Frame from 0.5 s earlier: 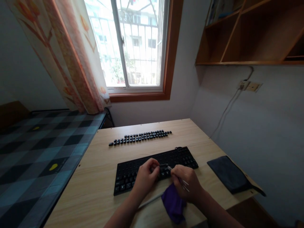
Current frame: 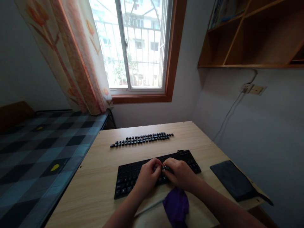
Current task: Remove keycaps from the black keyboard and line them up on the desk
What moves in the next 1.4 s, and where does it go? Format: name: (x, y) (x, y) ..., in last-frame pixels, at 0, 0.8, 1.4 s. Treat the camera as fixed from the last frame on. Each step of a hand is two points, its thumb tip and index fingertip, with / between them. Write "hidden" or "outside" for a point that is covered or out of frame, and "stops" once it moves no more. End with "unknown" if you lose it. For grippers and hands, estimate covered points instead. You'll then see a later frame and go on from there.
black keycap: (161, 167) (173, 137) (172, 137)
left hand: (160, 168)/(162, 168) (119, 172)/(119, 168) (118, 175)/(118, 169)
right hand: (166, 170)/(164, 169) (173, 139)/(173, 139) (170, 139)/(172, 138)

